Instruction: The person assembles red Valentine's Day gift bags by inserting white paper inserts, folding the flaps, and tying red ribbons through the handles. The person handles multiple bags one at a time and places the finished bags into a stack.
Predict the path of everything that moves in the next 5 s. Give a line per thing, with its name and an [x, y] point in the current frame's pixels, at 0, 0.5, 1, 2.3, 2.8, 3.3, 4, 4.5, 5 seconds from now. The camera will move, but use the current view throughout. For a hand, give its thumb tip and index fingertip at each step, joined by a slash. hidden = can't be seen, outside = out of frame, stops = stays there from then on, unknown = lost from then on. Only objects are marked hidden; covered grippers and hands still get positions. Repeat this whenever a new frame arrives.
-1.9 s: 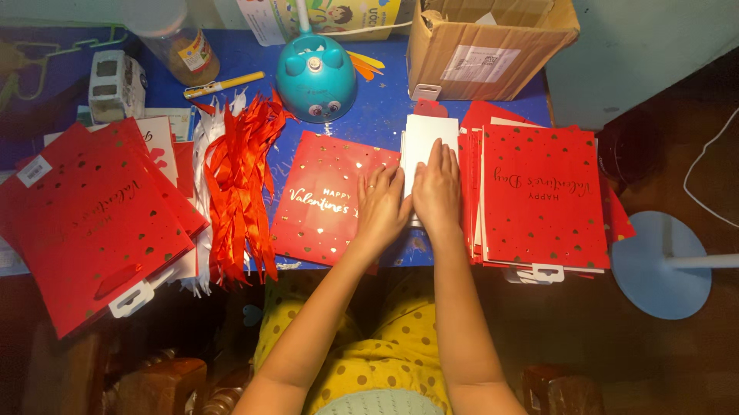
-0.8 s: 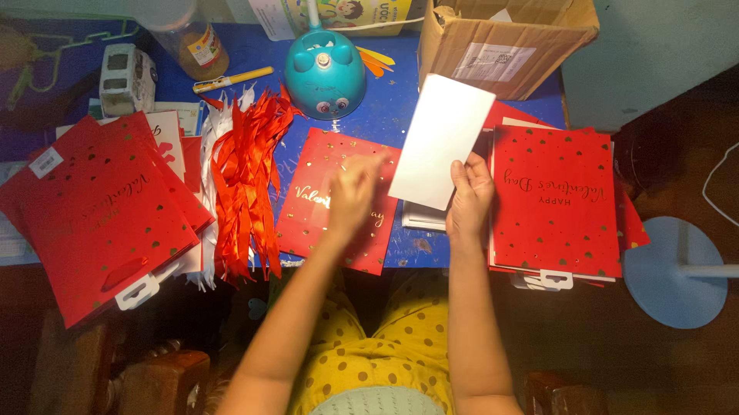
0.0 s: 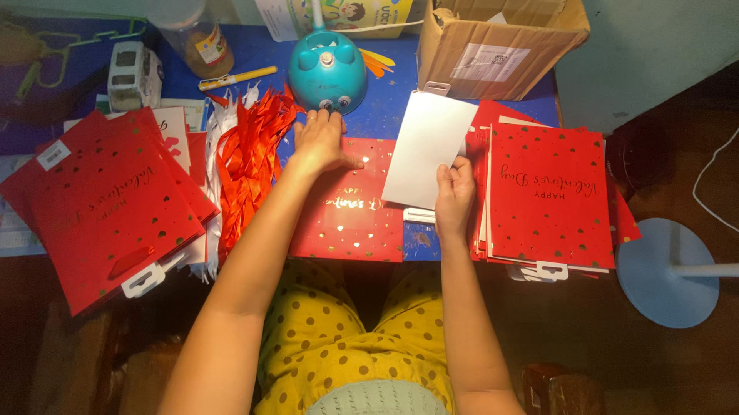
red Valentine's Day gift bag: [348, 199] [346, 204] [339, 176] [342, 143] [366, 123] [372, 133] [378, 114] [366, 98] [371, 123]
white paper insert: [428, 150] [369, 155] [314, 201] [325, 254] [350, 192] [390, 72] hidden hidden hidden
left hand: [364, 168]/[343, 127] [342, 143]/[345, 125] [333, 153]/[312, 158] [350, 140]/[347, 138] [320, 95]/[314, 92] [312, 131]/[330, 81] [320, 125]/[312, 55] [343, 160]/[342, 100] [315, 167]/[307, 103]
right hand: [443, 166]/[441, 161] [400, 166]/[399, 165] [355, 176]/[348, 169] [372, 254]/[373, 255] [395, 194]/[395, 188] [436, 98]/[437, 105] [397, 133]/[402, 131] [360, 110]/[364, 109] [327, 116]/[333, 110]

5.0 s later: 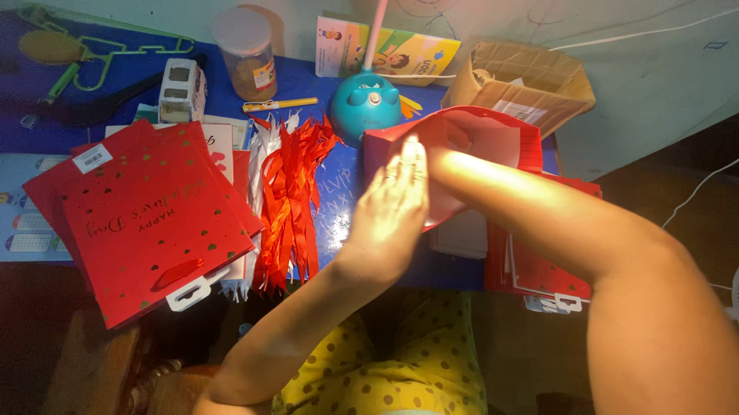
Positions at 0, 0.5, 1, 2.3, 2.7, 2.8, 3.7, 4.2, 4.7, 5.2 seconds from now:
red Valentine's Day gift bag: [448, 161] [445, 164] [440, 168] [435, 175] [422, 216] [422, 222] [408, 195] [397, 202] stops
left hand: [404, 195]/[413, 140] [417, 172]/[418, 122] [420, 178]/[433, 123] [410, 179]/[404, 169] [406, 227]/[348, 154] [402, 238]/[360, 160] [379, 223]/[345, 183] [401, 228]/[392, 205] [316, 190]/[302, 166] [314, 177]/[308, 160]
right hand: [396, 151]/[398, 146] [370, 161]/[376, 148] [374, 152]/[383, 133] [475, 189]/[513, 141] [452, 229]/[473, 198] [454, 232]/[478, 199] [437, 219]/[460, 195] [404, 229]/[408, 206] [403, 231]/[404, 211] [404, 232]/[405, 213]

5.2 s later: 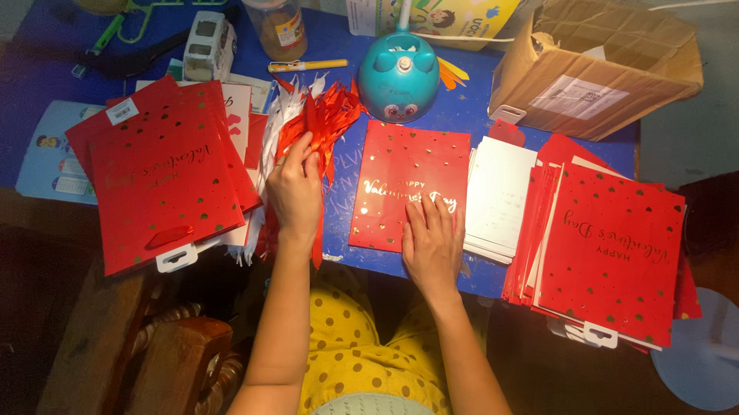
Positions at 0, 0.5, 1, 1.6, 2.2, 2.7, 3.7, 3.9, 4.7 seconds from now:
red Valentine's Day gift bag: [410, 188] [410, 188] [410, 188] [413, 190] [383, 224] [375, 224] [373, 212] stops
red ribbon: hidden [385, 195] [441, 250] [479, 262] [481, 258] [467, 259] [413, 241] [411, 245] [388, 223]
left hand: [312, 153]/[306, 133] [394, 214]/[388, 211] [419, 288]/[412, 291] [435, 261]/[447, 222] [320, 236]/[342, 226] [447, 273]/[438, 217] [403, 251]/[404, 229] [403, 246]/[408, 231] [353, 207]/[355, 207]
right hand: [408, 225]/[412, 204] [418, 217]/[400, 210] [462, 213]/[447, 213] [502, 214]/[488, 204] [500, 211]/[493, 200] [482, 226]/[476, 212] [417, 244]/[420, 238] [419, 246]/[421, 241] [426, 239]/[429, 223]

